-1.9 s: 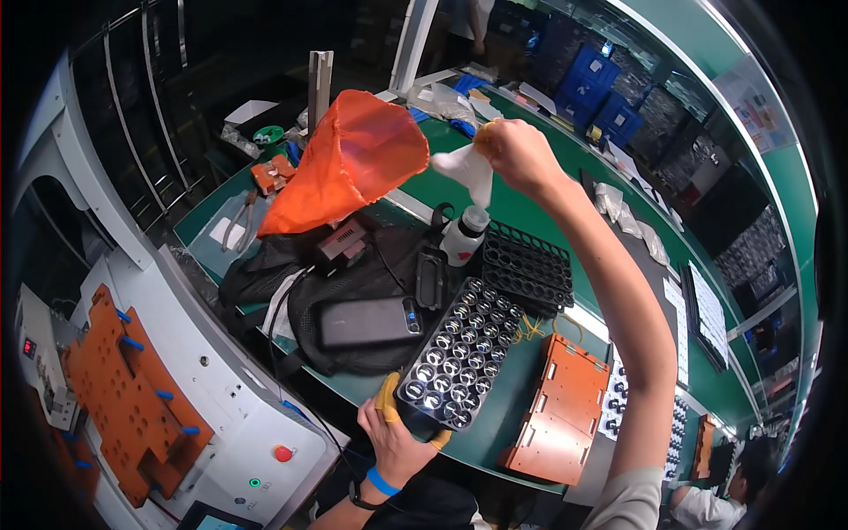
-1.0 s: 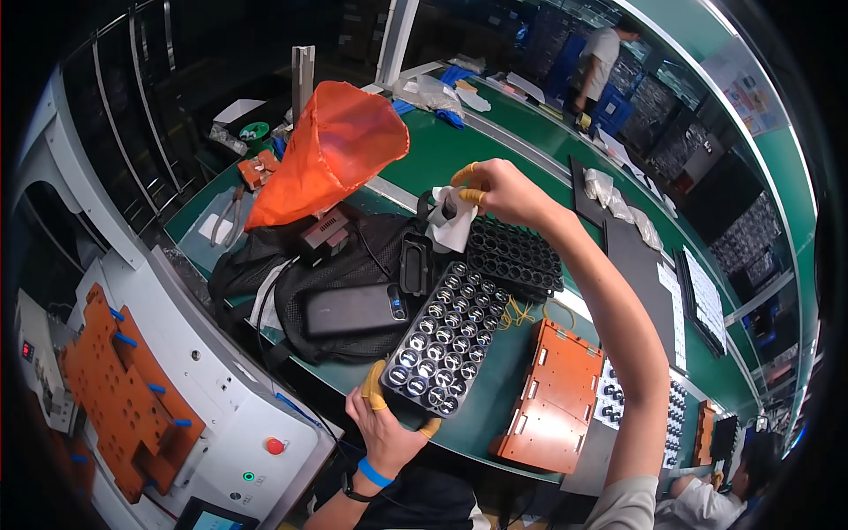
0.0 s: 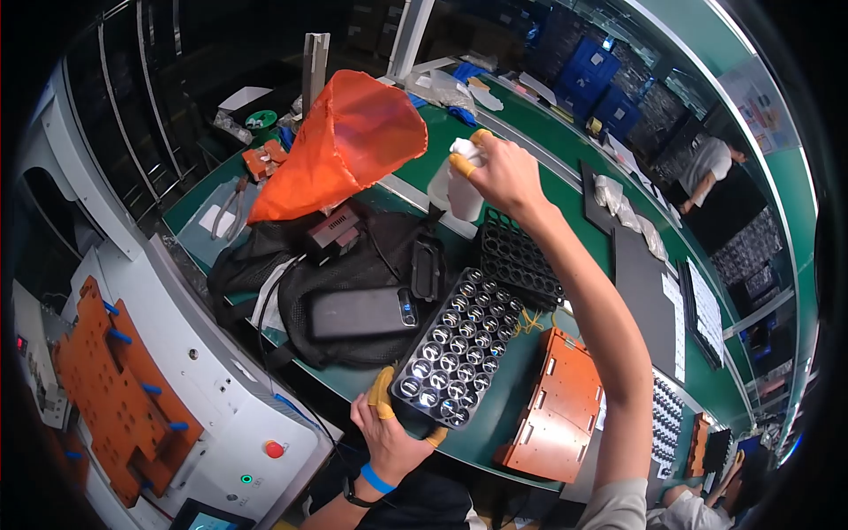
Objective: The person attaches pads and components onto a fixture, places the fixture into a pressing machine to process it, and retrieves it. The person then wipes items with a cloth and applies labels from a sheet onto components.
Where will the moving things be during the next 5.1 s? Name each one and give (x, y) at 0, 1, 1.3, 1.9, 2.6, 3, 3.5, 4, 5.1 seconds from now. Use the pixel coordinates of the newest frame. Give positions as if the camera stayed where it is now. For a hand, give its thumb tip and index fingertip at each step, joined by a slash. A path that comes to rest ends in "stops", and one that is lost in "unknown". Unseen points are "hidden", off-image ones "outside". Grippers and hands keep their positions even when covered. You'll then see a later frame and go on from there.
white cloth: (464, 185) (405, 198) (411, 183) stops
translucent plastic bottle: (444, 189) (386, 198) hidden hidden hidden hidden hidden hidden hidden
empty black grid tray: (518, 260) (518, 260) (518, 260) (524, 260) (510, 251) stops
left hand: (445, 421)/(386, 375) (445, 422)/(388, 375) (444, 423)/(387, 376) (442, 419)/(390, 379) (443, 418)/(388, 378) (442, 417)/(389, 380) (443, 417)/(385, 380) (432, 461)/(365, 424) (655, 521)/(649, 490)
right hand: (454, 162)/(474, 148) (381, 173)/(409, 164) (475, 201)/(498, 161) (559, 270)/(551, 270) (545, 270)/(539, 266) (537, 260)/(531, 262) (662, 277)/(658, 248) unknown

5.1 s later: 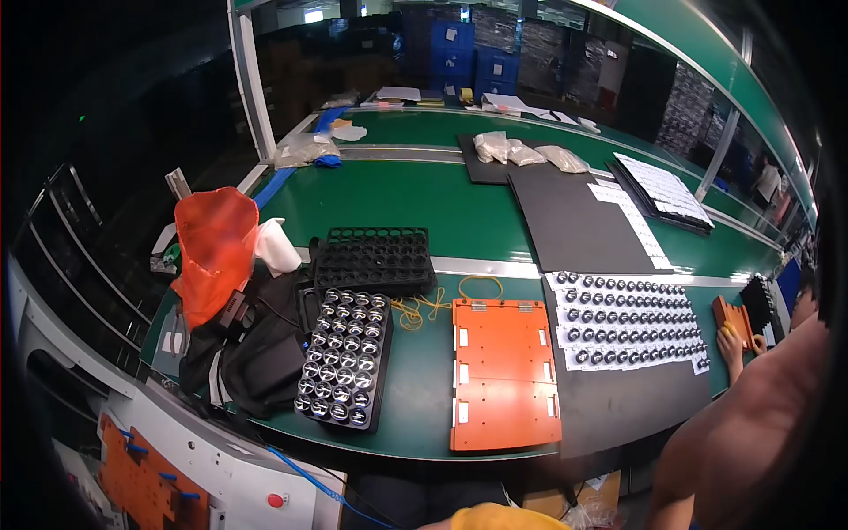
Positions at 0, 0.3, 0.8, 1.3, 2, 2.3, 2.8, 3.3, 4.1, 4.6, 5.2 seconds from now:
left hand: (517, 502)/(535, 448) (500, 511)/(517, 453) outside/(492, 475) outside/(438, 501) outside/(405, 520) outside outside outside/(405, 485) (417, 494)/(414, 446) (480, 451)/(450, 436) (476, 450)/(445, 438)

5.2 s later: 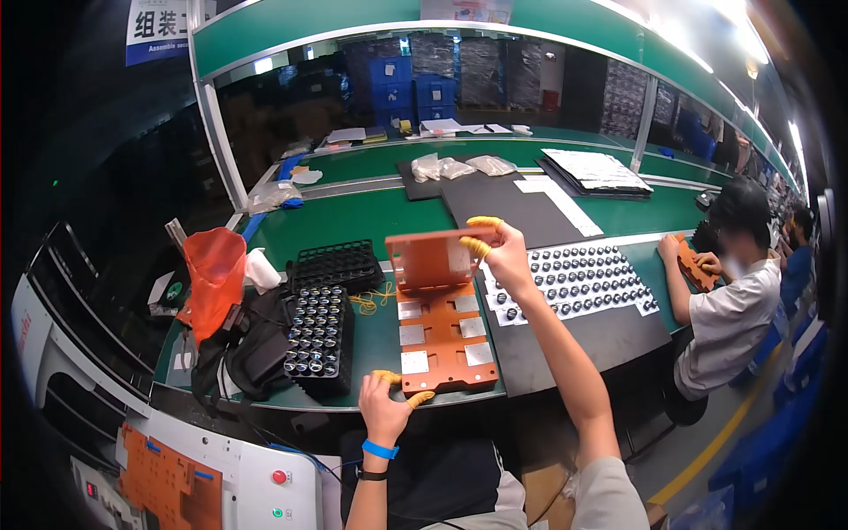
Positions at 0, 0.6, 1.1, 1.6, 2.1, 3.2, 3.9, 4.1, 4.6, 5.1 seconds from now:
white square board with knob: (465, 303) (465, 303) (465, 303) (470, 297) (608, 304) (636, 312) (638, 301) stops
white square board with knob: (472, 327) (472, 327) (472, 327) (472, 318) (603, 318) (597, 345) (597, 345) (597, 345) (627, 316) (630, 311)
right hand: (462, 241)/(465, 231) (451, 247)/(457, 242) (460, 286)/(476, 287) (473, 289)/(482, 298) (598, 304)/(609, 311) (638, 315)/(641, 302) (633, 302)/(639, 295) (605, 319)/(618, 322) (628, 320)/(629, 307) (634, 316)/(632, 304)

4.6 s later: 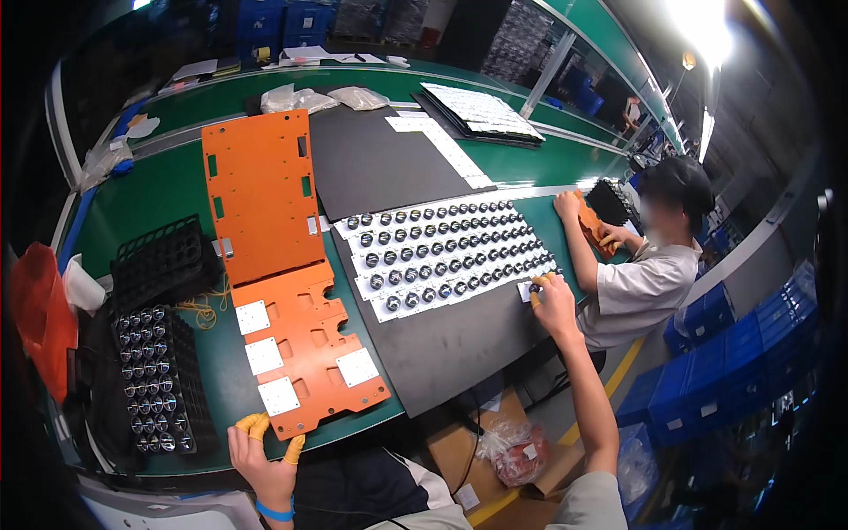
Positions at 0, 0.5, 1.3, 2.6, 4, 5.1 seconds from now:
white square board with knob: (356, 367) (356, 367) (356, 367) (513, 315) (532, 290) (532, 290)
white square board with knob: (278, 396) (278, 396) (280, 395) (473, 357) (487, 339) (515, 291)
right hand: (535, 296)/(535, 282) (540, 290)/(538, 276) (389, 361)/(401, 360) (516, 317)/(525, 308) (483, 345)/(499, 339) (519, 296)/(522, 282)

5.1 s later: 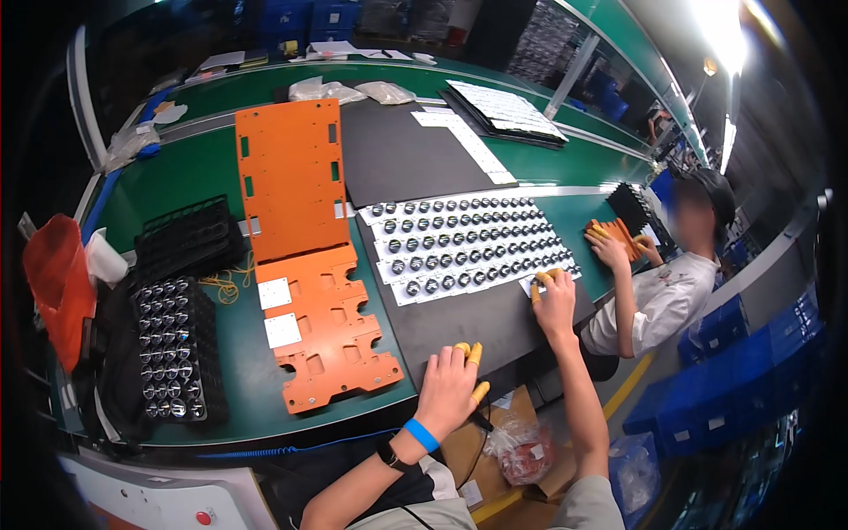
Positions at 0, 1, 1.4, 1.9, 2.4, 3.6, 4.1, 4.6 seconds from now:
white square board with knob: (274, 293) (273, 290) (404, 341) (480, 329) (525, 291) stops
white square board with knob: (282, 330) (285, 322) (375, 389) (426, 409) (398, 416) (393, 421) (398, 406) (437, 392)
left hand: (484, 386)/(475, 354) (257, 295)/(252, 296) (384, 352)/(402, 354) (430, 366)/(443, 370) (402, 370)/(425, 372) (398, 373)/(419, 377) (400, 366)/(425, 359) (415, 347)/(424, 334)
right hand: (536, 290)/(540, 276) (531, 293)/(536, 278) (465, 354)/(475, 329) (481, 341)/(493, 324) (533, 301)/(526, 285) (530, 295)/(523, 283) (476, 362)/(479, 341) (440, 395)/(449, 374)

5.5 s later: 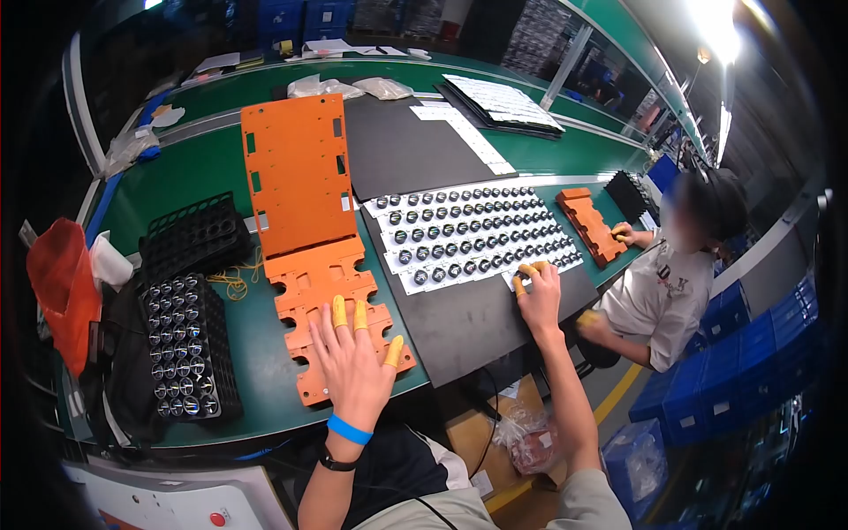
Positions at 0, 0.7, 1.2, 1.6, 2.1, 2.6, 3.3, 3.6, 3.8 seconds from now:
left hand: (395, 340)/(356, 307) (390, 341)/(359, 306) (394, 345)/(360, 307) (395, 375)/(367, 318) stops
right hand: (518, 280)/(523, 269) (461, 379)/(467, 363) (385, 451)/(396, 429) (382, 429)/(393, 413) (377, 425)/(387, 411) (374, 424)/(379, 413) (371, 425)/(377, 416) (390, 423)/(393, 411) (452, 419)/(457, 407)

